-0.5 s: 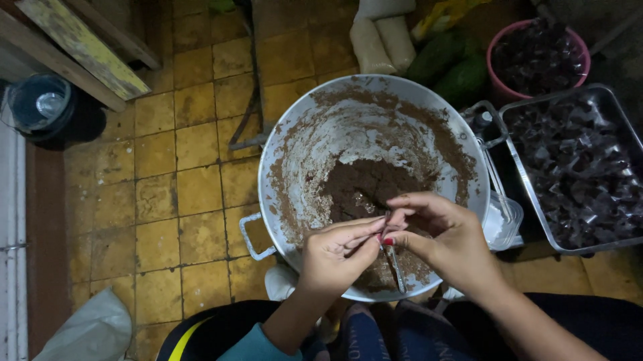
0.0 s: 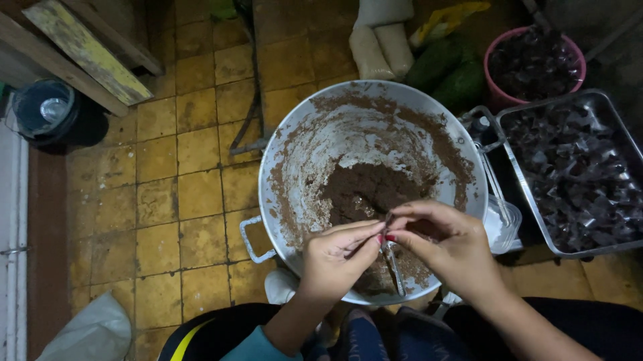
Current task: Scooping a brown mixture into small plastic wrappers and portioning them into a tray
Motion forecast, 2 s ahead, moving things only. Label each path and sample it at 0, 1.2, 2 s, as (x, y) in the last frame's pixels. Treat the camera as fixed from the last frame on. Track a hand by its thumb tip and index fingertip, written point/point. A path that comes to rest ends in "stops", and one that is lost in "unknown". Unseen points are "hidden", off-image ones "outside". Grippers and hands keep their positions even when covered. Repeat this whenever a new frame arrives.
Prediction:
left hand: (377, 241)/(380, 223) (377, 244)/(387, 250) (379, 276)/(385, 270)
right hand: (396, 237)/(393, 210) (514, 212)/(500, 209) (470, 230)/(469, 223)

